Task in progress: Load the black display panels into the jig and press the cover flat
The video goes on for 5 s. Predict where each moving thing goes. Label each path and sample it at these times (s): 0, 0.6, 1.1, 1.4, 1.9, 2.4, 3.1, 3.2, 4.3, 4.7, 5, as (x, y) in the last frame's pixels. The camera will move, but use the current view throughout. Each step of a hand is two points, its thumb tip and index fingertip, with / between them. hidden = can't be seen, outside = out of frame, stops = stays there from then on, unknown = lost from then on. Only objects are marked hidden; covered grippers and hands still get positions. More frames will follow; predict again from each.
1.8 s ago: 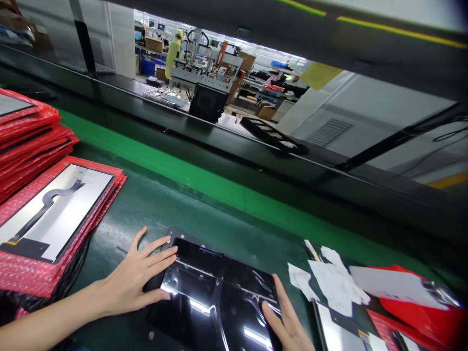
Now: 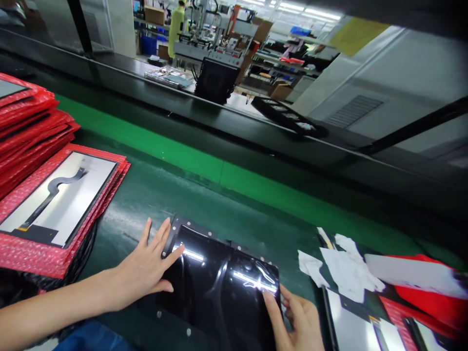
black display panel: (218, 292) (211, 288) (211, 277) (208, 287) (219, 275) (216, 289) (217, 285) (218, 287) (206, 283) (210, 294) (210, 288)
left hand: (170, 283)/(185, 245) (185, 256)/(192, 222) (185, 256)/(195, 223) (182, 256)/(191, 226) (183, 251)/(192, 226) (178, 227)/(180, 218) (183, 226)/(191, 219) (184, 227)/(190, 219) (161, 282)/(177, 258) (157, 287)/(173, 261) (163, 304)/(170, 259)
right hand: (268, 292)/(272, 283) (269, 266)/(272, 259) (264, 267)/(273, 259) (262, 265)/(273, 259) (268, 266)/(271, 257) (270, 263)/(269, 259) (265, 268)/(269, 259) (265, 267)/(269, 259) outside/(281, 291) (298, 321)/(285, 290) (270, 272)/(256, 247)

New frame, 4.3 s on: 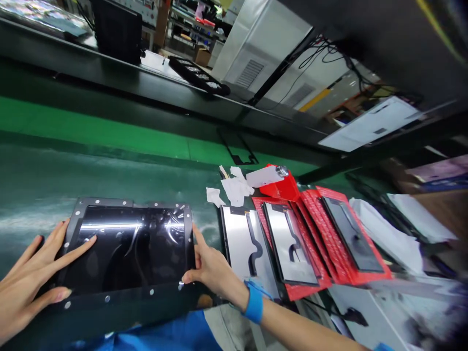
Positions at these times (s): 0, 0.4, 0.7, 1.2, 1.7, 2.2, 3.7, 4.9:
black display panel: (128, 248) (127, 255) (125, 250) (127, 251) (127, 250) (135, 238) (119, 236) (108, 240)
left hand: (74, 273)/(89, 241) (70, 279)/(79, 246) (81, 290)/(70, 246) (89, 291)/(67, 247) (76, 261)/(73, 249) (78, 239)/(81, 214) (57, 245)/(56, 227) (43, 243)/(47, 220)
right hand: (181, 280)/(193, 222) (196, 237)/(191, 221) (175, 212)/(161, 198) (156, 220)/(137, 208) (159, 211)/(150, 193) (198, 203)/(209, 214) (185, 190)/(205, 202) (167, 200)/(181, 206)

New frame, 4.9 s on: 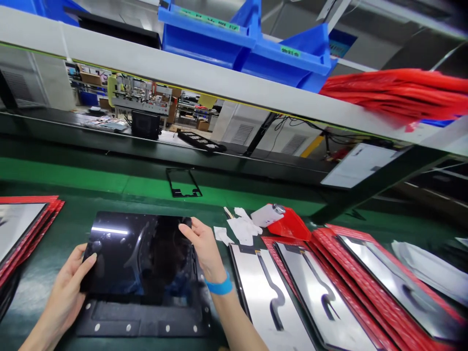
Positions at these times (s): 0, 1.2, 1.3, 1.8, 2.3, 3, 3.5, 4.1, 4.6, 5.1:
black display panel: (139, 256) (137, 253) (137, 253) (129, 253) (121, 244) (119, 221) (115, 214) (109, 218) (109, 218) (153, 188)
left hand: (98, 255)/(99, 242) (100, 251)/(100, 238) (101, 250)/(100, 236) (88, 236)/(88, 223) unknown
right hand: (180, 224)/(190, 233) (180, 232)/(176, 225) (179, 231)/(176, 224) (188, 232)/(183, 221) (167, 253)/(166, 258) (162, 246)/(153, 253) (147, 253)/(154, 255) (149, 234)/(147, 244) (144, 242)/(144, 240) (173, 195)/(176, 193)

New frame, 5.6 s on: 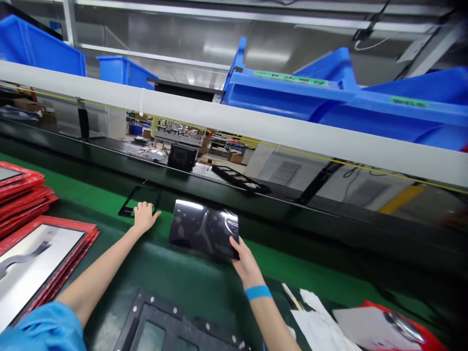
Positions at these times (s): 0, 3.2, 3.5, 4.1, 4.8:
black display panel: (205, 229) (120, 193) stops
thin black plastic frame: (140, 200) outside outside outside outside
small white wiping cloth: (284, 342) (284, 342) (284, 342) (286, 341) (291, 316)
left hand: (163, 205)/(162, 203) outside outside outside/(300, 340) (304, 337)/(298, 318)
right hand: (228, 235)/(228, 229) outside outside outside unknown

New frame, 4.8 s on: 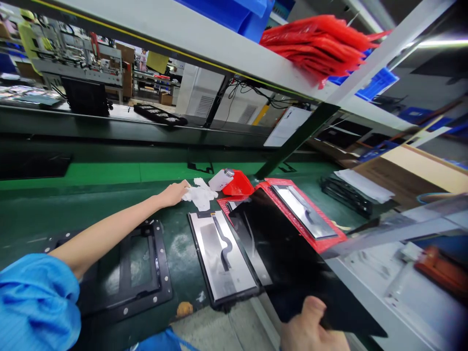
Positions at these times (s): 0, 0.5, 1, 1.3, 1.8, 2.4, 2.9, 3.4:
black display panel: (300, 265) (280, 262) (214, 257) (158, 264) (117, 259) (111, 262) (109, 262) (98, 265)
left hand: (189, 198)/(188, 192) (187, 198)/(185, 191) (182, 194)/(183, 189) (87, 167)/(100, 154) outside (51, 297)/(59, 257) (49, 292)/(58, 256) (47, 287)/(58, 255)
right hand: (302, 290)/(298, 297) (301, 287)/(298, 283) (237, 257)/(233, 251) (178, 283)/(179, 265) (148, 272)/(125, 274) (143, 228)/(158, 209) (139, 226)/(154, 211) unknown

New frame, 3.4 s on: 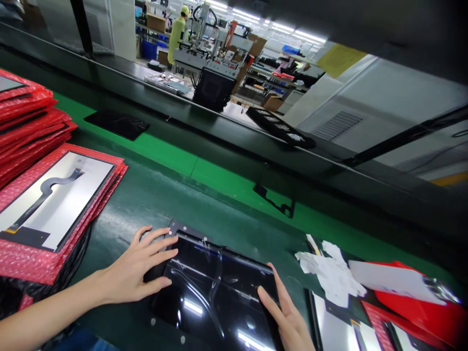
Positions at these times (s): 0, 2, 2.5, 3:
black display panel: (216, 294) (207, 284) (205, 289) (196, 287)

